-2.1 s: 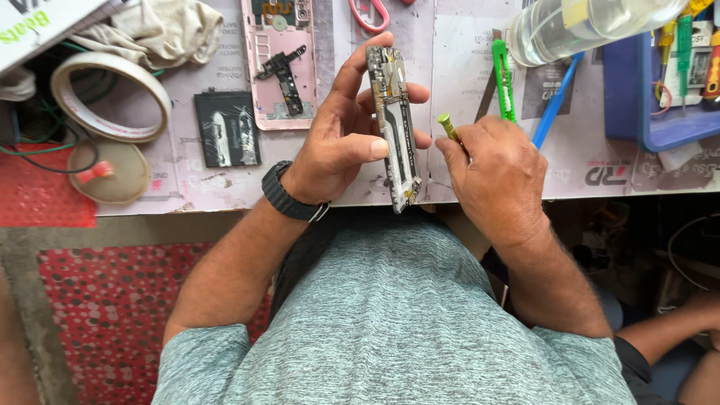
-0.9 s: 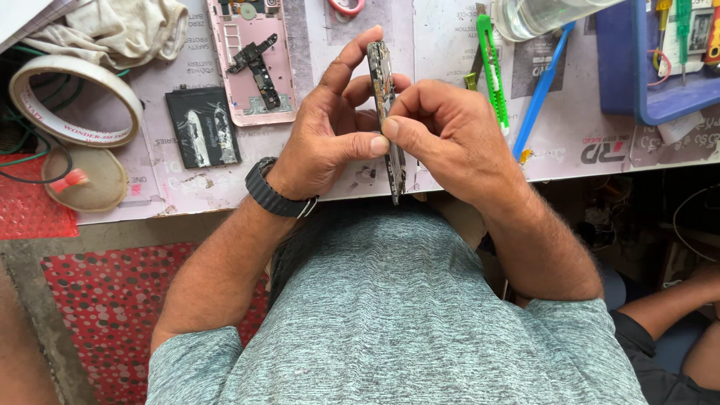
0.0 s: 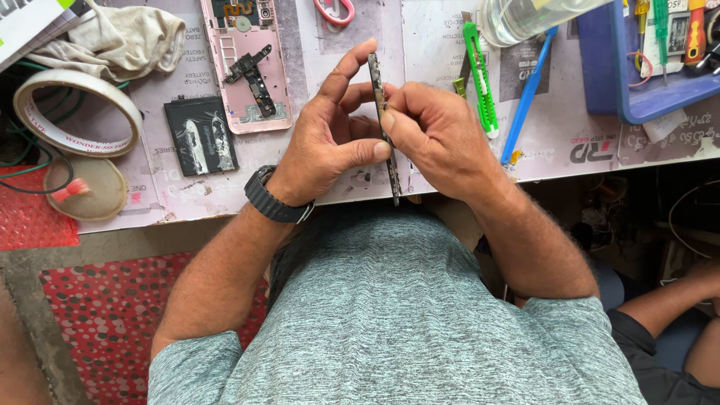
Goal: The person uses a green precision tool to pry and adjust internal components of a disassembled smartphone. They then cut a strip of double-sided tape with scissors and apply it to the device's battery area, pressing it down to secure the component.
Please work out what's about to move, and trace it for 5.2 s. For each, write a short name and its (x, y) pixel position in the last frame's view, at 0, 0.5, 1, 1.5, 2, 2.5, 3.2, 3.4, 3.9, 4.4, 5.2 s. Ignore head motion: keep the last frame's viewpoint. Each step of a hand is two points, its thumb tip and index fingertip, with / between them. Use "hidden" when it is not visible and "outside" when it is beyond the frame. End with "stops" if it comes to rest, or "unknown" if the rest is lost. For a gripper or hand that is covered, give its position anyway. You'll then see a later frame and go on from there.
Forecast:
opened smartphone chassis: (385, 127) (382, 123) (369, 114) (379, 102) (382, 112) stops
left hand: (388, 151)/(365, 42) (376, 145)/(360, 41) (359, 152)/(333, 31) (345, 129)/(326, 37) (355, 124)/(327, 49) (360, 127)/(332, 54) (362, 130)/(330, 55) (362, 131)/(332, 57) (358, 125)/(328, 57) (353, 129)/(327, 53) (363, 129)/(333, 55)
right hand: (389, 118)/(395, 132) (388, 142)/(397, 134) (380, 195)/(414, 123) (395, 176)/(432, 104) (393, 188)/(425, 114) (394, 188)/(423, 115) (394, 188)/(423, 115) (393, 190)/(422, 116) (393, 189)/(421, 115) (389, 187)/(421, 116) (396, 186)/(420, 113)

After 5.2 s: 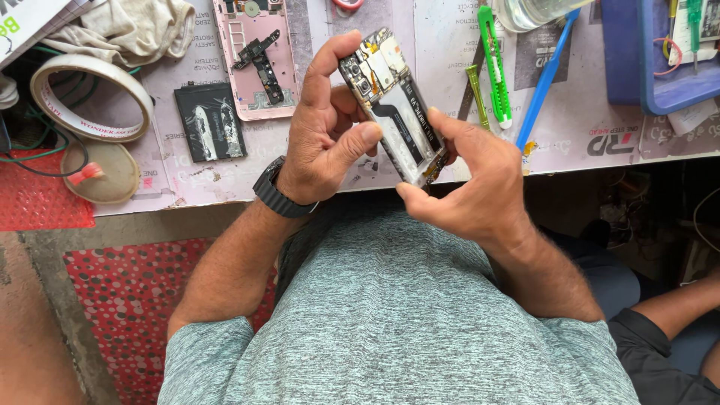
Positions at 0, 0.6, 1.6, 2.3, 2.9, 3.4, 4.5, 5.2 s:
opened smartphone chassis: (393, 109) (391, 112) (389, 107) (392, 102) (377, 101) (370, 113) (389, 116) (389, 116)
green precision screwdriver: (478, 99) (478, 99) (478, 99) (478, 99) (478, 99) (478, 99) (470, 66) (485, 42)
left hand: (374, 124)/(344, 46) (371, 125)/(345, 50) (372, 130)/(337, 47) (368, 98)/(345, 16) (361, 113)/(332, 48) (352, 119)/(340, 61) (392, 183)/(398, 123) (376, 185)/(378, 137)
right hand: (406, 183)/(434, 108) (405, 187)/(431, 112) (404, 184)/(433, 108) (401, 173)/(435, 99) (404, 176)/(446, 109) (499, 109)/(514, 80) (470, 85)/(485, 77) (484, 41)/(491, 34)

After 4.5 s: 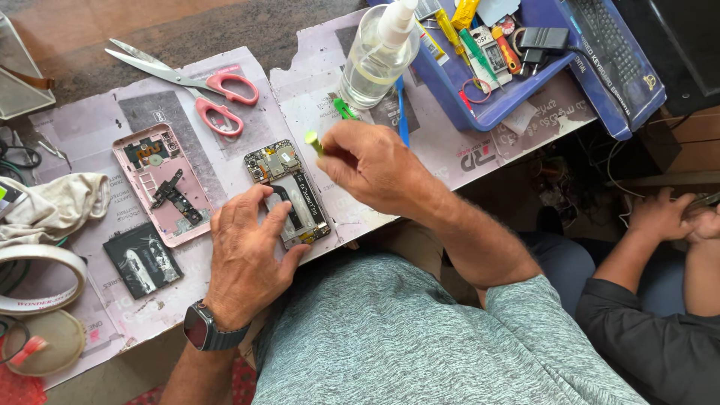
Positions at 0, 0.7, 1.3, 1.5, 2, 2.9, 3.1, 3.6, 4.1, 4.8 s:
green precision screwdriver: (317, 147) (316, 130) (310, 119) (310, 115) (311, 126) (272, 140) (276, 144) (274, 152) (275, 141) (274, 142)
left hand: (304, 250)/(287, 202) (291, 256)/(276, 217) (286, 257)/(272, 224) (286, 257)/(272, 223) (287, 257)/(272, 221) (288, 258)/(272, 228) stops
right hand: (322, 160)/(332, 150) (316, 130)/(322, 123) (315, 118)/(318, 97) (315, 115)/(319, 95) (312, 124)/(313, 105) (277, 144)/(278, 123) (278, 146)/(279, 124) (276, 154)/(276, 133) (280, 143)/(279, 122) (279, 147)/(278, 125)

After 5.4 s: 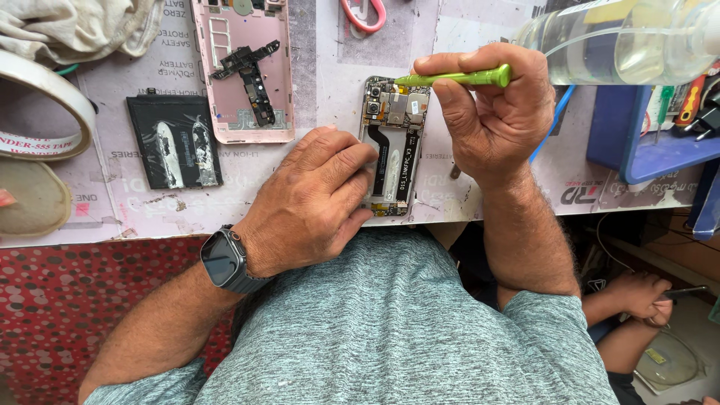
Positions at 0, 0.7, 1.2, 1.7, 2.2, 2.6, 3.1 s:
green precision screwdriver: (449, 79) (441, 86) (443, 86) (482, 69) (483, 68) (492, 69) (538, 114)
right hand: (442, 88)/(472, 58) (435, 93)/(459, 65) (440, 89)/(466, 64) (477, 65)/(512, 41) (477, 66)/(513, 39) (485, 68)/(521, 43) (528, 144)/(583, 89)

